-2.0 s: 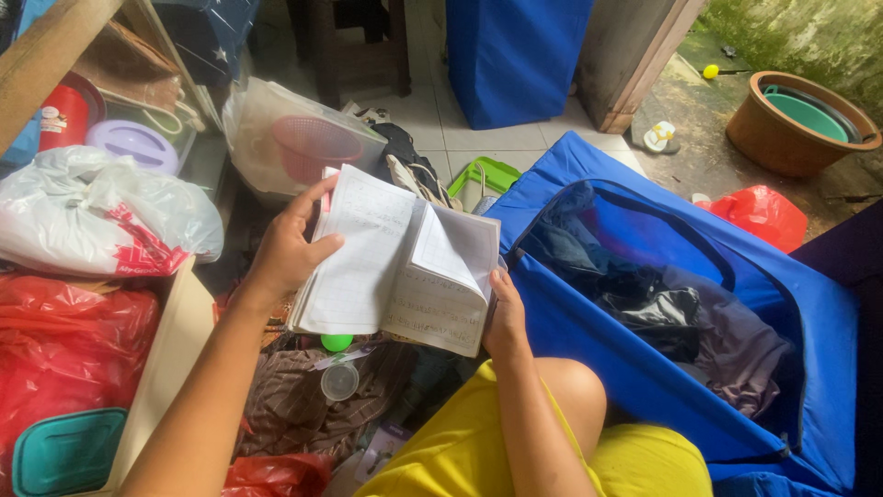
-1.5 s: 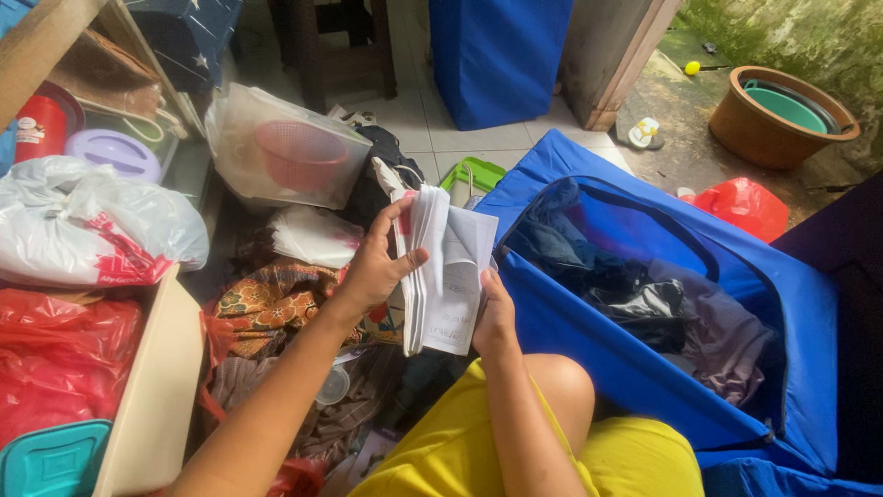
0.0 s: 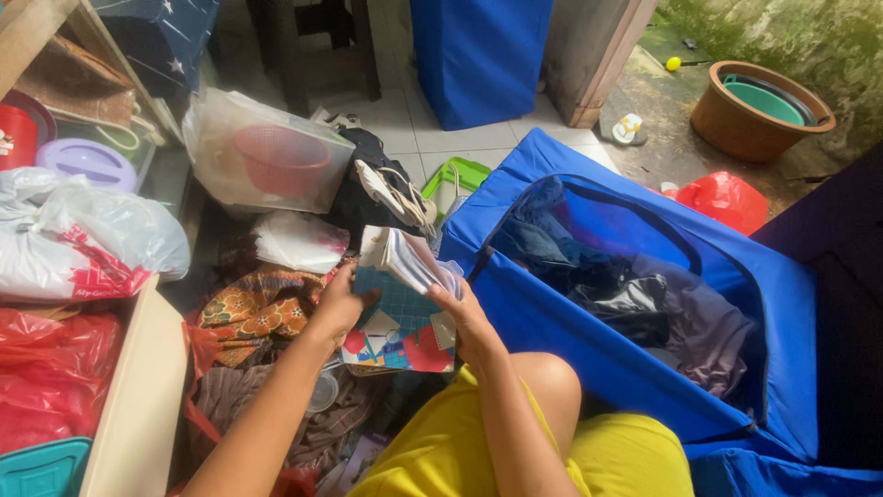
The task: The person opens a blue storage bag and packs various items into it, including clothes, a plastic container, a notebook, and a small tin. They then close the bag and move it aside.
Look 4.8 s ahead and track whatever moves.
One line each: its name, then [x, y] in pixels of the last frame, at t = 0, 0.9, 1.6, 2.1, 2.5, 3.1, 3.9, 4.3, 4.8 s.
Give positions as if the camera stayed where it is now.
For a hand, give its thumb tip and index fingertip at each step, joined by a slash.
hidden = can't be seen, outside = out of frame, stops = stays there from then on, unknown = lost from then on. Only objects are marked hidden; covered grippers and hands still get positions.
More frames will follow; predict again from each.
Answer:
notebook with colorful cover: [403, 304] outside outside outside outside hidden hidden hidden hidden
small metal grater: hidden [690, 411] outside hidden hidden hidden hidden hidden hidden
small clear plastic cup: [323, 392] [323, 392] [323, 392] [323, 392] [323, 392] [323, 392] [303, 372] [311, 342] [500, 296]
purple accessory card: hidden hidden hidden hidden hidden hidden [305, 337] [311, 303] [496, 257]
left hand: [383, 291]/[374, 266] [634, 423]/[636, 414] outside outside outside [337, 350]/[351, 320] [311, 380]/[295, 351] [295, 346]/[303, 323] [437, 292]/[451, 263]
right hand: [437, 285]/[434, 273] outside outside outside outside [394, 331]/[389, 323] [339, 378]/[338, 334] [323, 338]/[334, 316] [508, 305]/[526, 270]

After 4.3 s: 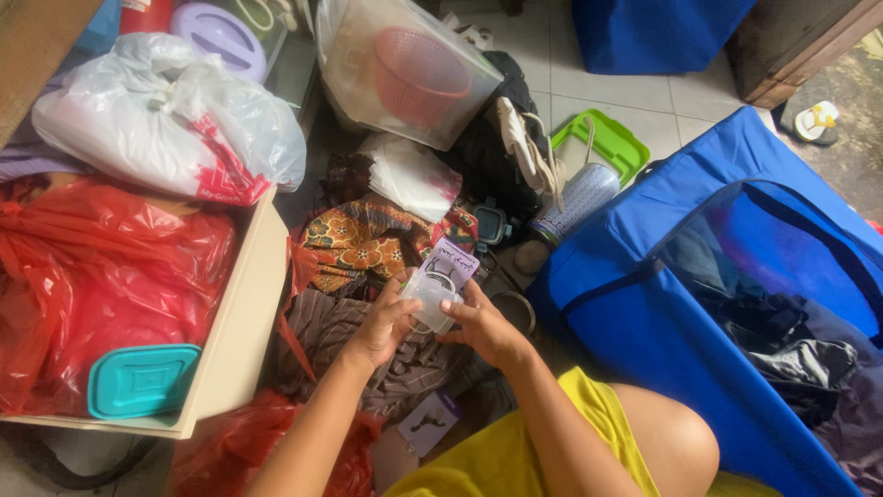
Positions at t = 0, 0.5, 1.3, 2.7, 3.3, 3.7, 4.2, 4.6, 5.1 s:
small clear plastic cup: [430, 300] [723, 340] hidden hidden hidden hidden hidden hidden hidden
purple accessory card: [451, 264] [791, 312] hidden hidden hidden hidden hidden hidden hidden
small white plastic bag with red print: [411, 177] [411, 177] hidden [491, 227] [542, 204] [866, 141] hidden hidden hidden
orange and red batik cloth: [379, 242] [379, 242] [379, 242] [379, 242] [379, 242] [379, 242] [398, 227] [461, 229] [567, 254]
left hand: [416, 301]/[418, 270] [623, 303]/[638, 265] outside [487, 281]/[497, 272] [407, 243]/[392, 223] [458, 262]/[437, 208] [428, 214]/[428, 215] [518, 237]/[530, 218] [519, 300]/[465, 236]
right hand: [446, 300]/[451, 271] [731, 355]/[751, 308] outside [524, 244]/[510, 249] [580, 238]/[572, 225] [613, 231]/[587, 217] [544, 248]/[545, 239] [492, 262]/[495, 244] [626, 269]/[628, 250]

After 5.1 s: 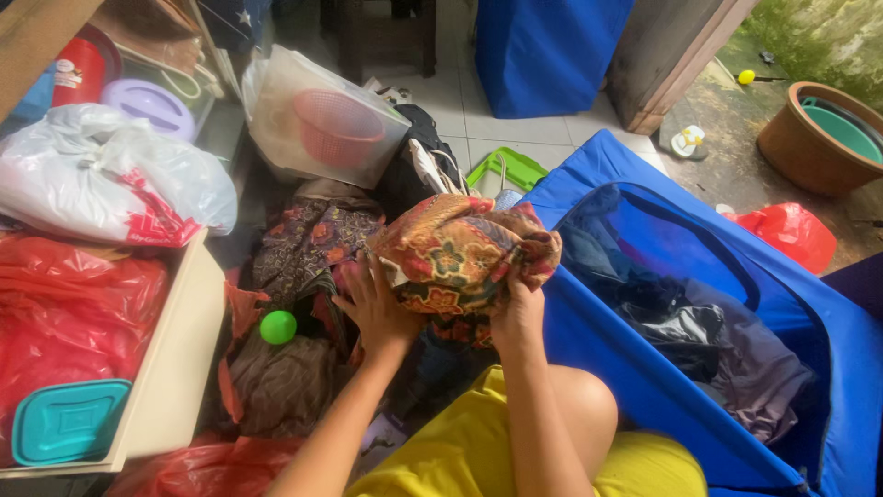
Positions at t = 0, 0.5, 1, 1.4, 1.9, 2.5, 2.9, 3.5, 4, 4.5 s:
orange and red batik cloth: [462, 260] [476, 230] [725, 206] [593, 262] [629, 285] [629, 285] [629, 285] [629, 285] hidden hidden
brown striped garment: [287, 384] [287, 384] [287, 384] [287, 384] [323, 376] [387, 328] [475, 241] [453, 286] [648, 253] [605, 271]
left hand: [433, 309]/[372, 255] [427, 230]/[453, 223] [572, 276]/[594, 232] [501, 277]/[513, 246] [333, 365]/[341, 330] [380, 272]/[376, 231] [424, 326]/[367, 272] [425, 238]/[450, 209] [543, 265]/[571, 240] [557, 276]/[565, 273]
right hand: [512, 266]/[513, 250] [505, 263]/[466, 264] [730, 237]/[770, 245] [568, 254]/[580, 262] [388, 288]/[397, 266] [391, 300]/[386, 283] [505, 199]/[493, 187] [518, 241]/[497, 234] [673, 242]/[742, 236] [592, 258]/[594, 243]

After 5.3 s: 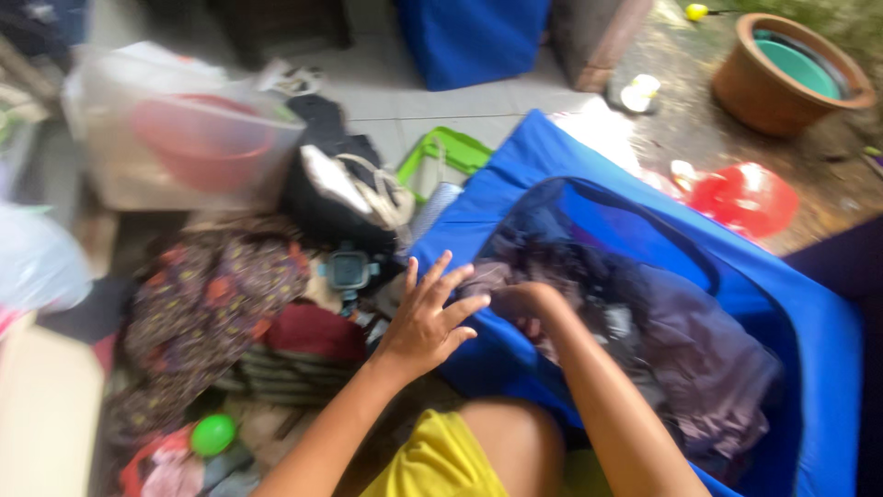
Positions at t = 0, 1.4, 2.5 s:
brown striped garment: [508, 293] [510, 332] hidden
bundle of dark floral and maroon striped clothes: [235, 324] [307, 350] [539, 291]
left hand: [470, 334]/[482, 302] [322, 334]/[306, 326] [465, 337]/[435, 283]
right hand: [500, 318]/[496, 321] [318, 373]/[329, 322] [568, 343]/[590, 307]

